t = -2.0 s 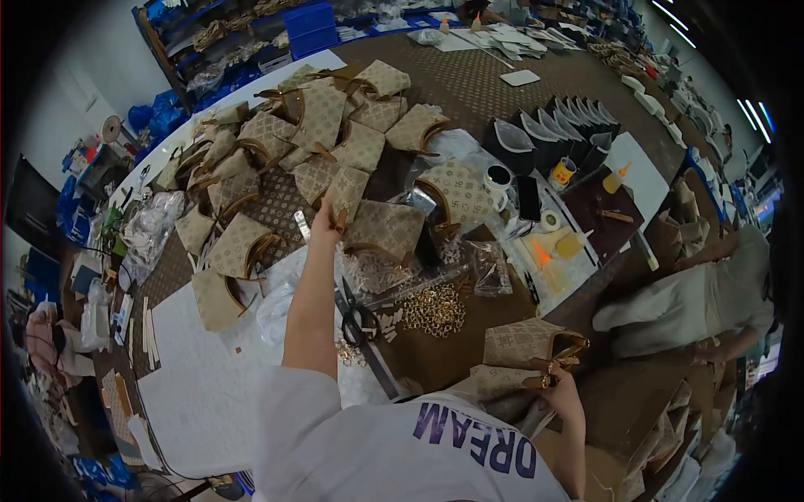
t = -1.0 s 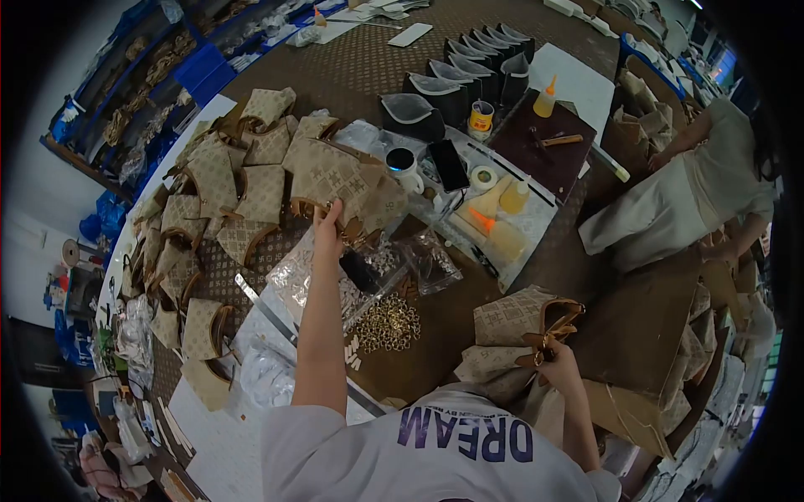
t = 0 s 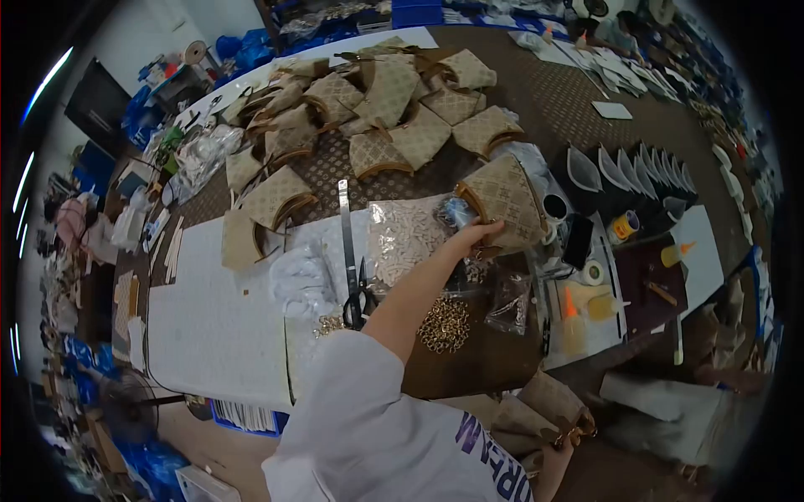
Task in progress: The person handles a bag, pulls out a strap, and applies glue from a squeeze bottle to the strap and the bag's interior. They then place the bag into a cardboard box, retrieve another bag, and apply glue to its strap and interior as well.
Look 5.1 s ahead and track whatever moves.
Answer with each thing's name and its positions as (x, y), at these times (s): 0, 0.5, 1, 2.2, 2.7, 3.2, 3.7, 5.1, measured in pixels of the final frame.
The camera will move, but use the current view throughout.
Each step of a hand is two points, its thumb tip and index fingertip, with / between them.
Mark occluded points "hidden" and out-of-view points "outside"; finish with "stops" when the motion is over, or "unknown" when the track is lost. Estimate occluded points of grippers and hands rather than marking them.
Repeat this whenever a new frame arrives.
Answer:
bunch of beige patterned bags: (540, 417) (532, 420) (489, 473) outside outside outside outside outside
bunch of beige patterned bags: (505, 203) (477, 217) (446, 388) (410, 488) (417, 495) (420, 486) (420, 470) (702, 443)
left hand: (500, 222)/(495, 219) (461, 236)/(462, 226) (393, 394)/(416, 368) (376, 490)/(401, 471) outside/(405, 477) (393, 498)/(413, 469) (390, 482)/(407, 460) (710, 425)/(707, 433)
right hand: (543, 429)/(554, 415) (526, 446)/(541, 431) (446, 487)/(470, 473) outside outside outside outside outside

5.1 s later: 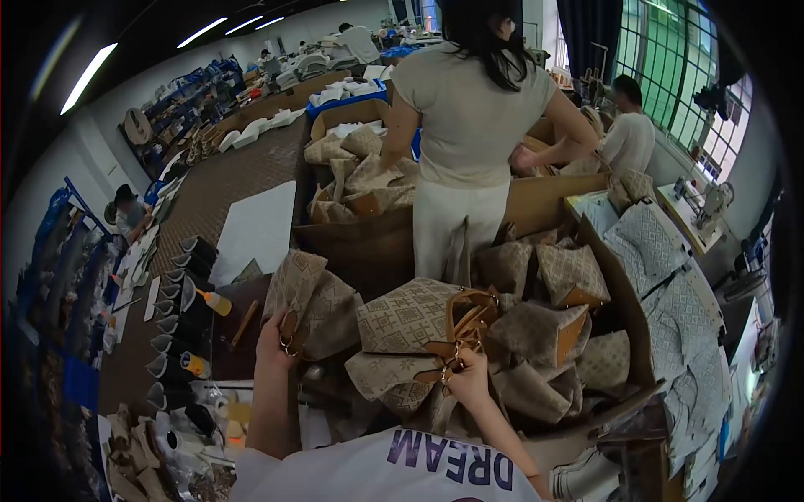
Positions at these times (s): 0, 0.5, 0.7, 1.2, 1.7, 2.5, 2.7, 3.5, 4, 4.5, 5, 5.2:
bunch of beige patterned bags: (415, 345) (351, 199) (347, 178) (357, 164) (375, 155) (371, 165) (378, 159) (370, 116) (359, 157) (395, 41) hidden hidden
bunch of beige patterned bags: (312, 305) (298, 155) (297, 148) (325, 129) (389, 42) hidden hidden hidden hidden hidden hidden hidden
left hand: (280, 305)/(279, 320) (292, 159)/(295, 161) (285, 153)/(288, 157) (317, 124)/(314, 125) (394, 49)/(393, 44) (329, 147)/(332, 151) (331, 143)/(336, 146) (370, 132)/(372, 105) (341, 151)/(344, 157) (371, 46)/(377, 51) (335, 45)/(330, 38) (356, 91)/(350, 86)
right hand: (434, 368)/(440, 361) (364, 201)/(365, 199) (359, 176)/(360, 174) (363, 167)/(367, 167) (380, 156)/(385, 157) (390, 151)/(393, 153) (390, 152)/(391, 154) (381, 115)/(379, 119) (375, 151)/(373, 153) unknown

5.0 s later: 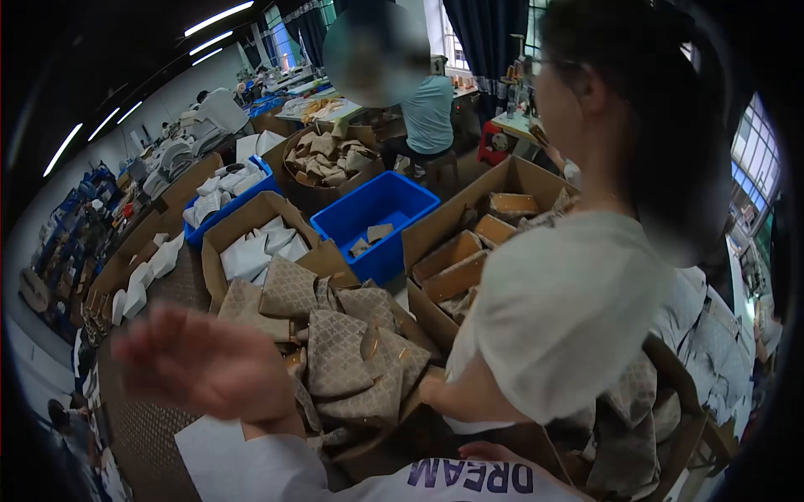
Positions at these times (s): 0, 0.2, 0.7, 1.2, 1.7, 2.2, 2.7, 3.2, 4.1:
left hand: (178, 384)/(136, 374) outside outside unknown
right hand: (461, 448)/(454, 442) (509, 490)/(499, 483) outside unknown

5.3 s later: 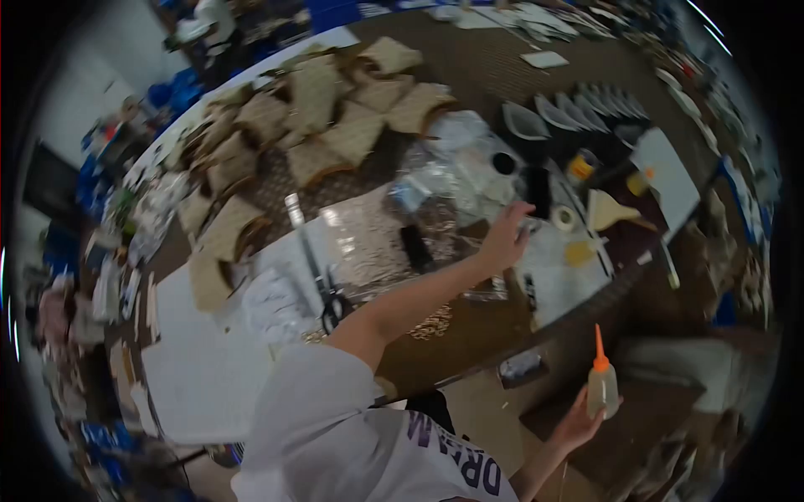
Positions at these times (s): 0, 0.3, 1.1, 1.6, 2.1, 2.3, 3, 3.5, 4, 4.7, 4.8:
glue squeeze bottle with orange nozzle: (603, 384) (574, 375) (400, 356) (344, 346) (221, 371) (255, 357) (193, 351) (183, 336) (180, 327) (162, 325) (175, 331)
beige patterned bag with brown straps: (232, 230) (232, 230) (267, 325) (240, 395) (239, 420) (258, 421) (216, 430) (222, 431) (209, 434) (232, 427) (226, 431)
left hand: (526, 229)/(532, 209) (277, 223)/(264, 207) (242, 326)/(236, 295) (214, 405)/(213, 387) (200, 418)/(200, 387) (206, 412)/(210, 392) (178, 404)/(177, 403) (180, 398)/(184, 399) (170, 402)/(176, 400) (186, 397)/(193, 396) (180, 401)/(187, 398)
right hand: (608, 412)/(617, 394) (587, 393)/(587, 370) (413, 358)/(410, 350) (344, 348)/(347, 341) (214, 371)/(206, 375) (252, 363)/(253, 360) (175, 375)/(183, 344) (169, 361)/(170, 335) (158, 352)/(158, 307) (153, 355)/(131, 310) (150, 356)/(149, 305)

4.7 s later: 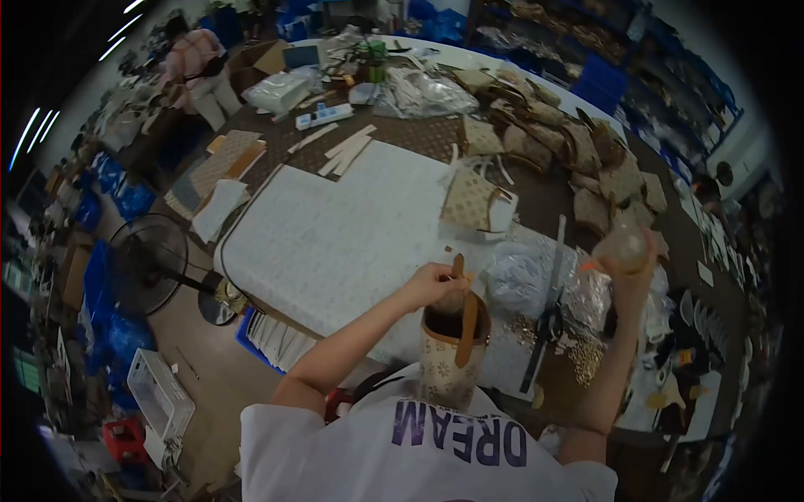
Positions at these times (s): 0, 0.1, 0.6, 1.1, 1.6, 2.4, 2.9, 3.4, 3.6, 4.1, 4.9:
glue squeeze bottle with orange nozzle: (622, 248) (608, 256) (583, 286) (566, 302) (568, 310) (571, 310) (605, 289) (585, 272) (587, 270) (624, 284) (632, 355)
beige patterned bag with brown straps: (452, 344) (453, 344) (462, 350) (464, 356) (464, 356) (468, 354) (473, 350) (475, 352) (474, 352) (445, 309) (473, 296)
left hand: (465, 283)/(463, 287) (467, 284)/(467, 286) (479, 283)/(473, 291) (484, 283)/(481, 291) (485, 282)/(483, 287) (488, 280)/(487, 285) (496, 283)/(496, 288) (498, 288)/(499, 291) (498, 288)/(499, 290) (437, 252)/(433, 262) (497, 273)/(507, 271)
right hand: (605, 256)/(642, 225) (610, 256)/(634, 232) (599, 292)/(597, 262) (575, 319)/(607, 274) (579, 325)/(609, 284) (576, 330)/(611, 290) (625, 302)/(619, 269) (594, 287)/(626, 249) (596, 282)/(624, 246) (641, 296)/(633, 271) (646, 363)/(646, 355)

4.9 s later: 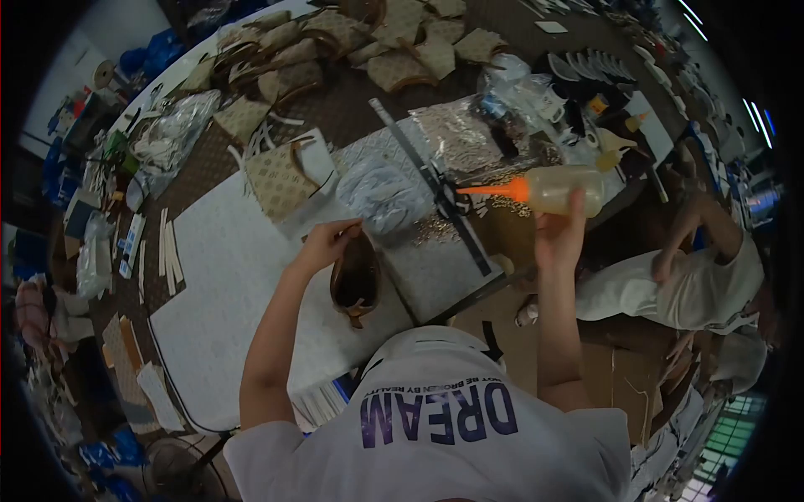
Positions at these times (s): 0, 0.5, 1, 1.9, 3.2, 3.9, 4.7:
glue squeeze bottle with orange nozzle: (559, 191) (540, 210) (490, 230) (510, 195) (422, 255) (426, 261) (438, 232)
beige patterned bag with brown straps: (356, 274) (430, 313) (423, 319) (420, 315) (408, 361) (406, 356) (404, 351)
left hand: (353, 232)/(360, 219) (405, 249)/(408, 248) (368, 253)/(373, 259) (360, 256)/(368, 267) (328, 322)/(339, 320) (329, 315)/(340, 312) (330, 311)/(341, 308)
right hand: (583, 192)/(574, 176) (562, 222)/(557, 172) (501, 253)/(527, 169) (532, 203)/(545, 141) (439, 265)/(423, 179) (443, 280)/(439, 191) (462, 258)/(469, 155)

